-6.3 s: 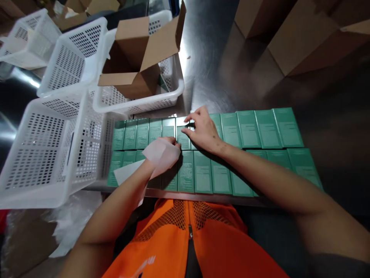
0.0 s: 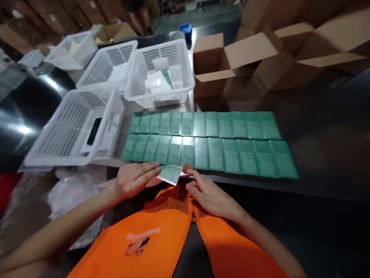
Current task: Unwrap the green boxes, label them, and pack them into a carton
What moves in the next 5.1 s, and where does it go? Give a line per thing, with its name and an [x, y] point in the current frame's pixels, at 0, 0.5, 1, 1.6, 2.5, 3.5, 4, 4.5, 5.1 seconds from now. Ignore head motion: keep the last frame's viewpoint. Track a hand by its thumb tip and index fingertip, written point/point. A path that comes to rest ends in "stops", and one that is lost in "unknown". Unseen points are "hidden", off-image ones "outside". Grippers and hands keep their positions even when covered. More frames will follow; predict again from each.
sheet of green labels: [162, 175] [146, 196] [146, 204] [152, 185] [134, 166] [156, 168] [157, 168] [159, 169] [155, 169]
right hand: [184, 186]/[181, 174] [171, 176]/[169, 158] [167, 174]/[163, 170] [169, 183]/[171, 170] [155, 198]/[157, 180] [173, 158]/[182, 148] [171, 160]/[173, 164] [176, 160]/[184, 173] [193, 208]/[188, 199]

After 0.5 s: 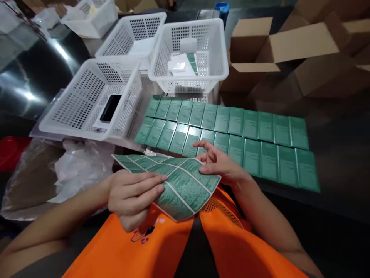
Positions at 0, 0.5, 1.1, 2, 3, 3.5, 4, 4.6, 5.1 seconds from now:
sheet of green labels: [171, 181] [171, 189] [177, 171] [157, 149] [182, 155] [184, 156] [183, 157] [175, 156] [203, 189]
green label: hidden hidden hidden hidden hidden hidden hidden [215, 183] [272, 146]
right hand: [202, 166]/[194, 147] [196, 164]/[186, 158] [196, 173]/[197, 160] [175, 184]/[178, 167] [206, 148]/[212, 140] [199, 150]/[198, 155] [205, 151]/[210, 166] [220, 203]/[218, 193] [247, 139]/[246, 140]

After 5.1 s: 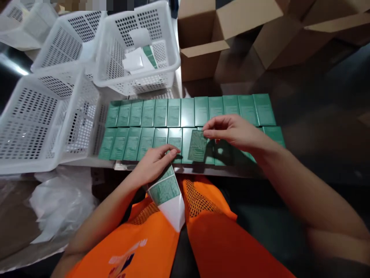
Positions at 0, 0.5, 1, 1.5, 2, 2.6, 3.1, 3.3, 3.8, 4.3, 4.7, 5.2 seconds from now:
sheet of green labels: [168, 197] [184, 192] [186, 190] [181, 174] [165, 162] [170, 159] [154, 154] [156, 167] [173, 159] [177, 157] [177, 152] [176, 149]
green label: [197, 146] [189, 148] [189, 150] [191, 145] stops
green label: hidden hidden hidden hidden hidden hidden [218, 118] [197, 106] [188, 111] [188, 116] stops
left hand: [177, 151]/[179, 156] [188, 157]/[182, 167] [187, 157]/[179, 167] [166, 142]/[160, 158] [141, 139]/[147, 149] [151, 126]/[150, 143] [127, 94]/[153, 114] [170, 109]/[173, 116] [186, 116]/[181, 125] [187, 120]/[182, 129] [186, 122]/[180, 126] [153, 95]/[152, 118]
right hand: [200, 133]/[203, 133] [189, 134]/[192, 136] [189, 136]/[192, 138] [189, 140]/[195, 129] [174, 160]/[176, 150] [186, 154]/[177, 154] [231, 115]/[232, 116] [203, 90]/[206, 93] [190, 99]/[191, 100] [190, 104]/[192, 106] [190, 107]/[194, 95] [191, 117]/[197, 107]

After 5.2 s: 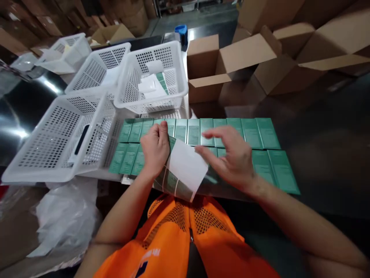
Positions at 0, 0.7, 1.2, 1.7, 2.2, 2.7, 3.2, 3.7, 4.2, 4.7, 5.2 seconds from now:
sheet of green labels: [182, 170] [173, 182] [170, 182] [164, 172] [173, 232] [182, 226] [182, 223] [186, 194] [172, 164] [168, 175] [178, 179]
green label: hidden hidden hidden [165, 194] [220, 163] [206, 168] [206, 169] [197, 164] stops
left hand: [164, 121]/[162, 140] [159, 140]/[167, 157] [160, 145]/[166, 143] [162, 150]/[157, 139] [208, 176]/[206, 180] [208, 177]/[200, 187] [206, 177]/[200, 186] [180, 141]/[178, 147] [150, 143]/[146, 129] [152, 159]/[151, 160] unknown
right hand: [197, 143]/[201, 134] [177, 165]/[180, 151] [181, 165]/[173, 161] [181, 220]/[181, 224] [230, 153]/[233, 153] [214, 157]/[216, 157] [212, 157]/[215, 160] [206, 189]/[225, 166] [188, 176]/[192, 155] [190, 171]/[189, 165] [235, 184]/[230, 189]

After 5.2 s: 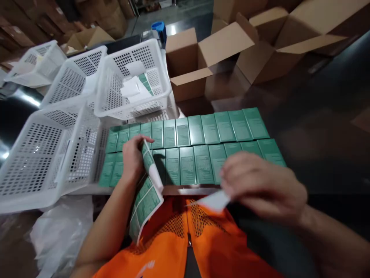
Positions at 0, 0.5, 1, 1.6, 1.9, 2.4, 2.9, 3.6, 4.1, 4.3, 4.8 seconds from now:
sheet of green labels: [170, 184] [180, 186] [186, 180] [185, 179] [183, 169] [183, 190] [170, 215] [196, 237] [197, 236] [197, 235] [202, 204]
green label: [213, 202] [197, 128] [196, 133] stops
green label: hidden hidden hidden hidden hidden hidden [255, 192] [222, 168] [220, 168] [221, 168] [228, 158]
right hand: [222, 186]/[218, 192] [199, 119]/[199, 119] [195, 121]/[197, 122] [196, 124]/[197, 110] [197, 131]/[197, 121] [199, 157]/[191, 155] [260, 174]/[259, 171] [221, 155]/[222, 156] [219, 155]/[220, 156] [220, 156]/[225, 140] [212, 176]/[209, 169]

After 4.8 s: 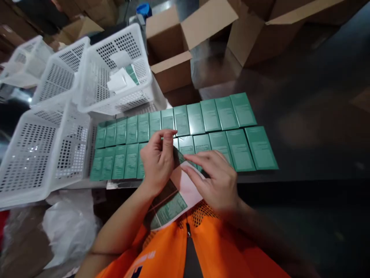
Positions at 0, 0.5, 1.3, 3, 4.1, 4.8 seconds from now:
sheet of green labels: [173, 193] [161, 175] [158, 195] hidden hidden hidden
green label: hidden hidden [199, 118] [196, 125] hidden hidden
left hand: [170, 131]/[175, 134] [176, 145]/[174, 130] [196, 127]/[191, 136] unknown
right hand: [187, 165]/[183, 159] [175, 172]/[168, 174] [198, 107]/[201, 106] [327, 131]/[336, 134] [310, 145]/[310, 146] [264, 107]/[257, 106]

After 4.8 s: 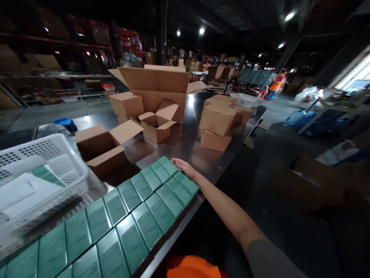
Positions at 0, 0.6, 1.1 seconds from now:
right hand: [172, 161]/[171, 161] [161, 168]/[159, 167] [147, 178]/[148, 175]

